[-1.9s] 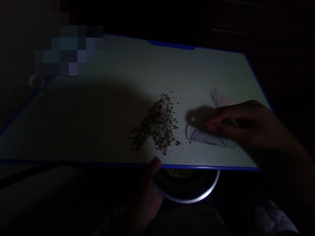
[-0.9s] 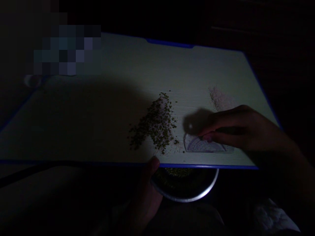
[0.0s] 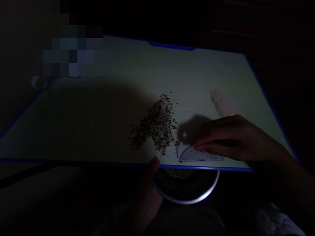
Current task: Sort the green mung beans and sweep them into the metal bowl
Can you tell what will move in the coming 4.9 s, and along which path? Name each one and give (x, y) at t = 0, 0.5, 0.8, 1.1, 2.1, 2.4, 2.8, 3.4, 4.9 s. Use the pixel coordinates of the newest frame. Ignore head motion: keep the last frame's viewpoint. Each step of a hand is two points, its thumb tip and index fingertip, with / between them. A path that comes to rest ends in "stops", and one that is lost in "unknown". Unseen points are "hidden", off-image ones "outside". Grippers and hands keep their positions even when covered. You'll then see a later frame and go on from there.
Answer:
clear plastic protractor: (200, 153) (204, 156) (202, 156) (198, 156) (193, 162) (220, 147) (191, 146) (191, 133) (187, 151)
left hand: (160, 155)/(162, 154) (158, 155)/(164, 143) (159, 155)/(163, 147) (159, 155)/(164, 151) (158, 160)/(158, 150) (156, 159)/(151, 150) (156, 161)/(155, 151) (155, 161)/(151, 149) (156, 160)/(154, 149)
right hand: (201, 150)/(194, 148) (203, 150)/(197, 150) (202, 153)/(195, 154) (199, 153)/(192, 153) (203, 156)/(195, 153) (234, 144)/(227, 142) (205, 140)/(197, 139) (196, 128)/(190, 128) (202, 147)/(192, 148)

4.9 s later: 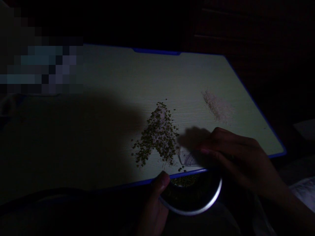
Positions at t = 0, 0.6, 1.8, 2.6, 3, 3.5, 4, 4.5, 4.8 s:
clear plastic protractor: (195, 158) (190, 164) (198, 166) (189, 175) (188, 164) (221, 126) (193, 154) (197, 125) (203, 104)
metal bowl: (190, 187) (190, 188) (191, 187) (188, 191) (187, 191) (186, 189) (183, 187) (170, 191) (172, 196)
left hand: (162, 170)/(156, 158) (163, 169)/(158, 157) (164, 170)/(159, 157) (163, 172)/(160, 161) (162, 172)/(157, 161) (158, 173)/(156, 161) (158, 170)/(158, 159) (151, 170)/(157, 158) (152, 173)/(159, 159)
right hand: (208, 151)/(199, 154) (201, 159)/(190, 161) (211, 162)/(204, 164) (206, 173)/(197, 172) (201, 164)/(193, 162) (230, 125)/(226, 121) (204, 151)/(195, 148) (208, 121)/(201, 119) (214, 99)/(208, 96)

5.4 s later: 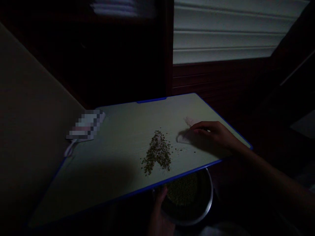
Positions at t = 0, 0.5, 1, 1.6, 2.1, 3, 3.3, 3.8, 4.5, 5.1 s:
clear plastic protractor: (186, 137) (202, 158) (190, 149) (187, 147) (187, 150) (190, 144) (185, 148) (181, 143) (180, 143) (179, 149)
metal bowl: (183, 194) (189, 192) (191, 195) (193, 196) (192, 189) (192, 190) (193, 194) stops
left hand: (167, 191)/(165, 182) (165, 186)/(171, 177) (164, 188)/(171, 181) (167, 189)/(167, 182) (167, 181)/(172, 179) (167, 178)/(171, 172) (166, 187)/(171, 178) (166, 188)/(171, 182) stops
right hand: (195, 132)/(190, 133) (207, 156)/(201, 154) (198, 146)/(191, 145) (195, 144)/(189, 144) (193, 144)/(188, 147) (198, 143)/(193, 142) (193, 146)/(189, 146) (190, 142)/(184, 142) (185, 140)/(178, 141) (186, 144)/(179, 146)

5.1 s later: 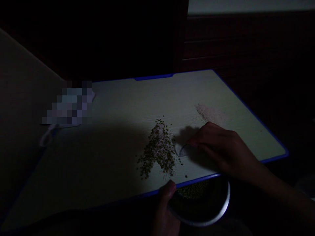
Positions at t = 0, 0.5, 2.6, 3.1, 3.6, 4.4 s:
clear plastic protractor: (188, 150) (191, 166) (193, 157) (204, 123) (164, 108) (193, 154)
metal bowl: (198, 197) (198, 198) hidden (180, 201) (178, 204) (194, 195)
right hand: (198, 145)/(188, 146) (200, 159)/(189, 162) (207, 159)/(196, 155) (212, 125)/(204, 120) (163, 104)/(163, 96) (206, 146)/(199, 148)

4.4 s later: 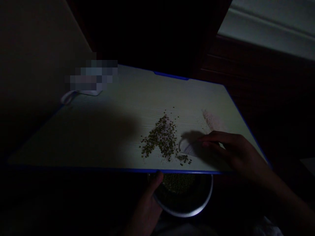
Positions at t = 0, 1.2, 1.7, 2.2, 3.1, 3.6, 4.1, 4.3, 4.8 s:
clear plastic protractor: (192, 148) (190, 160) (200, 164) (200, 151) (204, 161) (205, 165) (204, 164) stops
left hand: (158, 172)/(160, 161) (160, 168)/(160, 156) stops
right hand: (206, 143)/(199, 144) (204, 156)/(193, 158) (214, 159)/(202, 159) (213, 149)/(205, 150) (218, 158)/(209, 157) (220, 162)/(210, 160) (219, 163)/(210, 161) stops

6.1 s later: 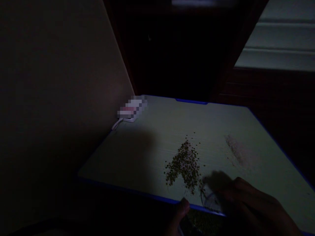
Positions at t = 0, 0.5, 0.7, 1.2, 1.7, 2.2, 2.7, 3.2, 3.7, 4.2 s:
clear plastic protractor: (216, 203) (221, 194) (222, 191) (221, 177) (231, 200) (229, 195) (229, 196) (226, 200) (222, 199) (222, 207)
metal bowl: (204, 224) (204, 220) (204, 218) (203, 214) (202, 214) (203, 215) (204, 216) (205, 219) (206, 221) (207, 224)

